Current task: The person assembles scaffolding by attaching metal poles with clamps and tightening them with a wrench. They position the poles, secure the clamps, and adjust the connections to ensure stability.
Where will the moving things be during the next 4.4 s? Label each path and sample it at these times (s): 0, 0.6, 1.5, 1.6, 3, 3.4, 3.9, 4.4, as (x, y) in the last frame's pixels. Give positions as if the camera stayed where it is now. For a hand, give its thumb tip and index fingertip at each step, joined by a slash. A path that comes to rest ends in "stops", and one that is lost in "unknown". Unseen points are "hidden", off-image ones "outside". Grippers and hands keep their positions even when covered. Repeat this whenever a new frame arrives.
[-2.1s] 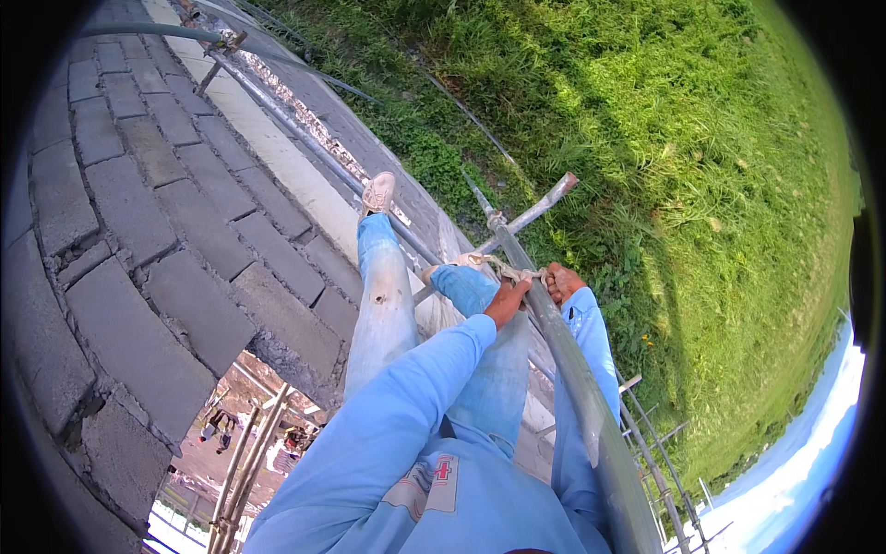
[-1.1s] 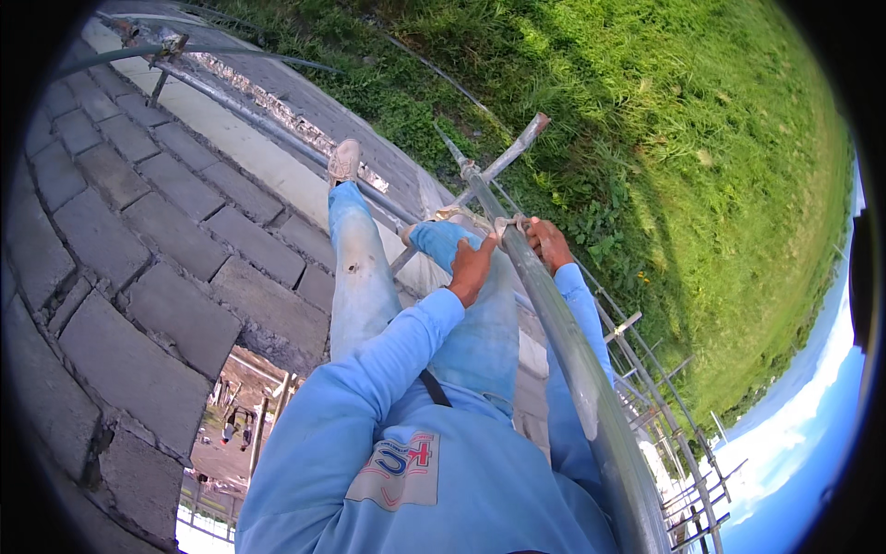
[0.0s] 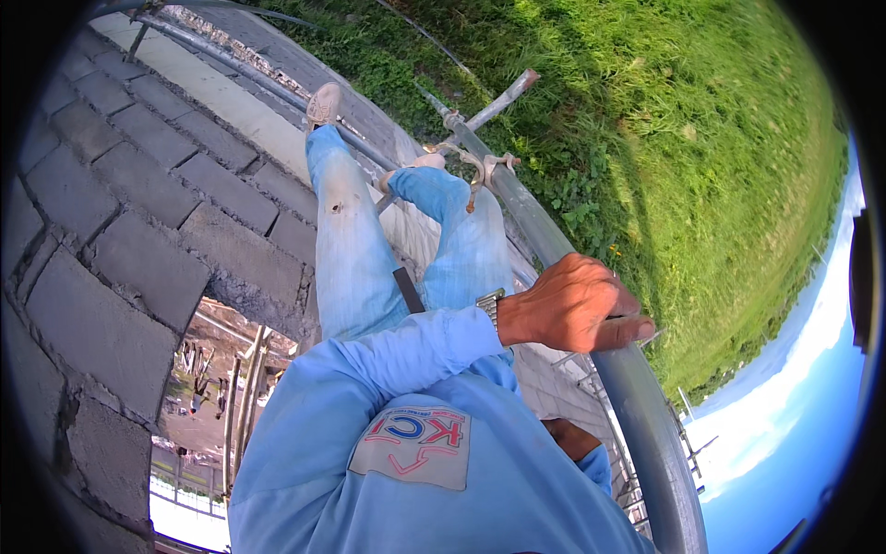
metal ring wrench: hidden (608, 236) hidden hidden (535, 135) (540, 127) (538, 122) (534, 119)
left hand: (639, 332)/(606, 317) (616, 309)/(604, 308) (496, 170)/(490, 169) (498, 170)/(490, 170) (512, 156)/(505, 149) (619, 262)/(567, 275) (613, 262)/(574, 275) (612, 266)/(577, 277)
right hand: (533, 445)/(527, 435) (600, 293)/(592, 280) (520, 243)/(522, 234) (521, 244)/(523, 234) (550, 93)/(554, 97) (549, 91)/(546, 88) (545, 81)/(544, 85) (540, 81)/(533, 81)

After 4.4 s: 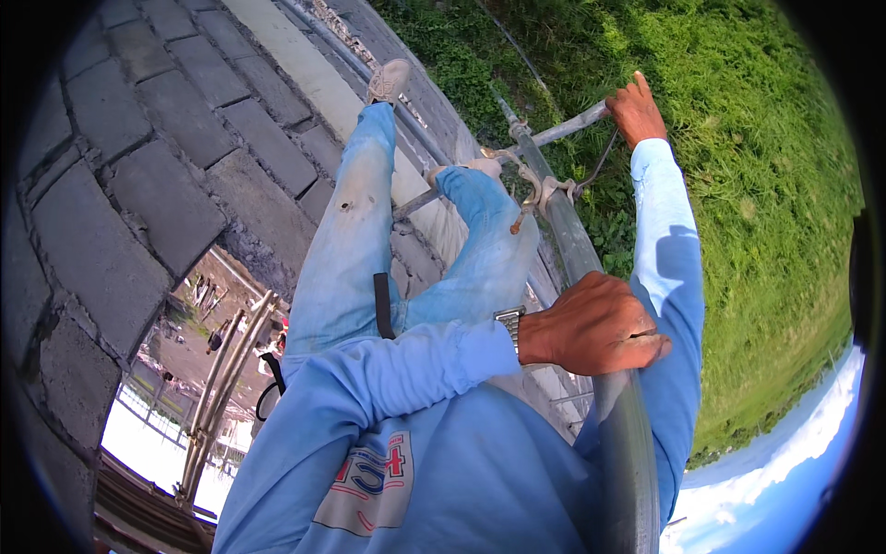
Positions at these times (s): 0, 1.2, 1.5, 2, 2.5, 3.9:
metal ring wrench: (606, 151) (684, 245) (653, 322) outside outside hidden
left hand: (655, 349)/(612, 348) (644, 505)/(615, 437) outside/(632, 552) outside/(630, 552) outside/(627, 547) outside
right hand: (623, 111)/(616, 109) (660, 256)/(650, 260) (636, 341)/(617, 332) outside outside unknown

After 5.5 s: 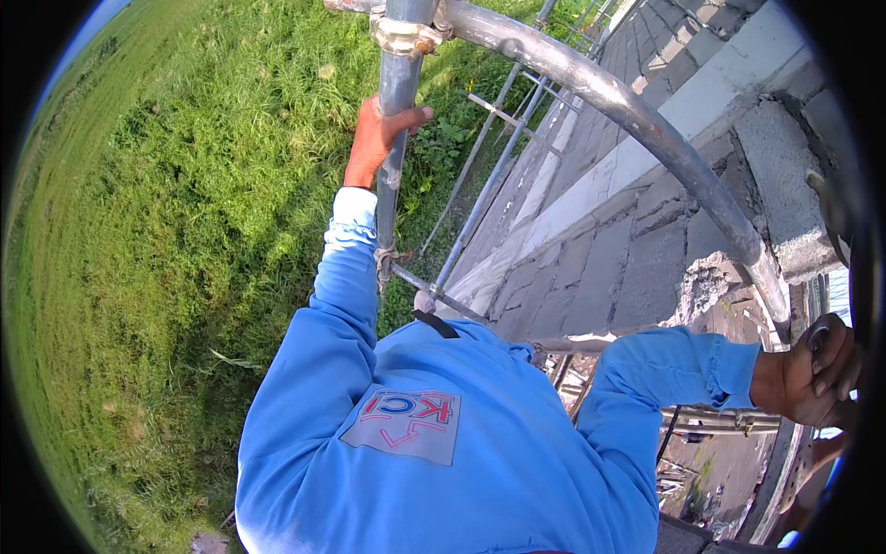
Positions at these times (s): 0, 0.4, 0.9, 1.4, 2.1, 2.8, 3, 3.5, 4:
metal ring wrench: hidden (654, 193) (592, 140) (468, 47) (347, 85) (364, 75) (349, 92) (354, 103) (332, 158)
metal swivel scaffold clamp: hidden (514, 225) (462, 185) (390, 154) (363, 160) (372, 181) (368, 183) (363, 188) (374, 217)
left hand: (428, 112)/(414, 114) (431, 122)/(415, 117) (408, 117)/(409, 107) (393, 106)/(405, 94) (401, 119)/(393, 107) (349, 209)/(352, 189) (354, 208)/(350, 190) (322, 194)/(333, 201) (366, 227)/(358, 232)

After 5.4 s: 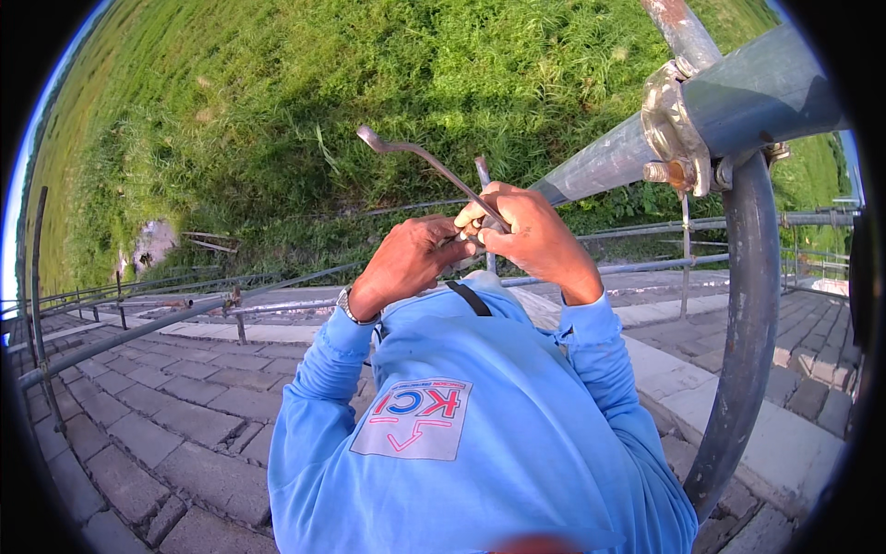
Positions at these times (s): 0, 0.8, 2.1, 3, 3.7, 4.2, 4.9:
metal ring wrench: (443, 170) (440, 165) (481, 140) (451, 145) (460, 143) (434, 171) (686, 292)
metal swivel scaffold clamp: (471, 233) (468, 219) (436, 193) (414, 166) (419, 170) (426, 145) (586, 150)
left hand: (471, 251)/(467, 239) (469, 239)/(465, 228) (420, 179)/(429, 184) (401, 170)/(408, 163) (398, 172)/(406, 165) (416, 159)/(421, 152) (583, 126)/(583, 126)
right hand: (470, 228)/(482, 229) (465, 223)/(475, 213) (462, 203)/(472, 209) (454, 207)/(475, 194) (447, 201)/(470, 200) (466, 201)/(475, 177) (673, 304)/(666, 291)

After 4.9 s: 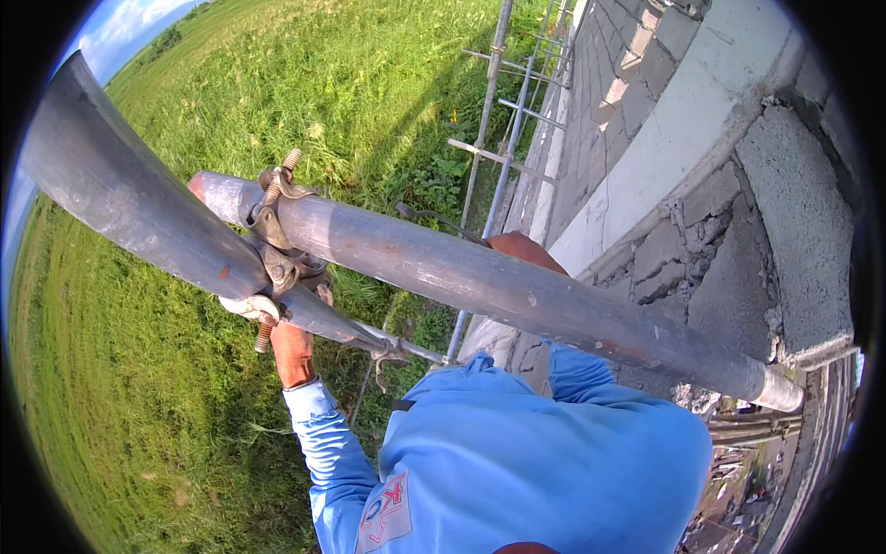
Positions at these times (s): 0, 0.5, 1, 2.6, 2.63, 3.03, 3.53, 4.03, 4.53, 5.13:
metal ring wrench: (464, 234) (793, 241) (762, 265) (740, 283) (738, 284) (730, 292) (753, 272) (572, 169) (359, 263) hidden
metal swivel scaffold clamp: (313, 284) (322, 267) (329, 238) (286, 340) (287, 339) (282, 338) (303, 323) stops
left hand: (292, 280)/(295, 275) (306, 266)/(315, 259) (303, 264)/(314, 249) (239, 307)/(261, 300) (240, 306)/(262, 299) (237, 310)/(257, 301) (257, 289)/(271, 290) (258, 286)/(267, 291) (255, 289)/(268, 290) (255, 295)/(275, 292)
right hand: (464, 256)/(458, 253) (715, 281)/(656, 295) (696, 281)/(647, 313) (708, 299)/(672, 315) (705, 306)/(671, 319) (698, 325)/(657, 326) (713, 292)/(663, 312) (530, 184)/(489, 188) (329, 260)/(327, 275) (320, 253)/(317, 276)

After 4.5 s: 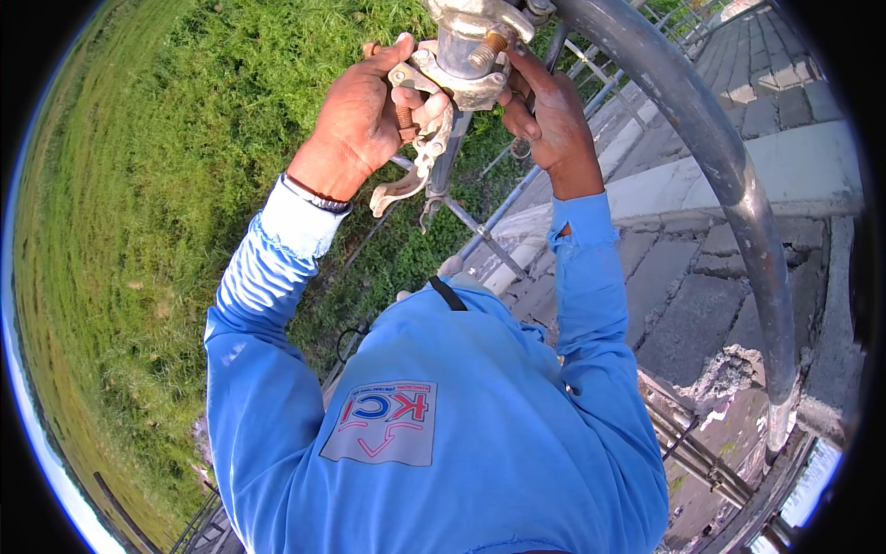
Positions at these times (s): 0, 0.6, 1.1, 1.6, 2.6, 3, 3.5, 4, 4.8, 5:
metal swivel scaffold clamp: (440, 108) (442, 110) (439, 112) (443, 109) (460, 116) (464, 113) (464, 114) (454, 113) stops
left hand: (410, 42)/(422, 51) (407, 46)/(434, 54) (408, 56)/(439, 69) (412, 59)/(418, 81) (426, 44)/(444, 39) (428, 44)/(447, 38) (424, 43)/(453, 49) (450, 125)/(424, 78) (429, 134)/(434, 100) (429, 139)/(414, 88)
right hand: (515, 51)/(492, 68) (496, 44)/(474, 66) (499, 45)/(480, 66) (500, 48)/(482, 69) (497, 45)/(498, 43) (504, 51)/(494, 50) (507, 50)/(491, 50) (492, 47)/(475, 46) stops

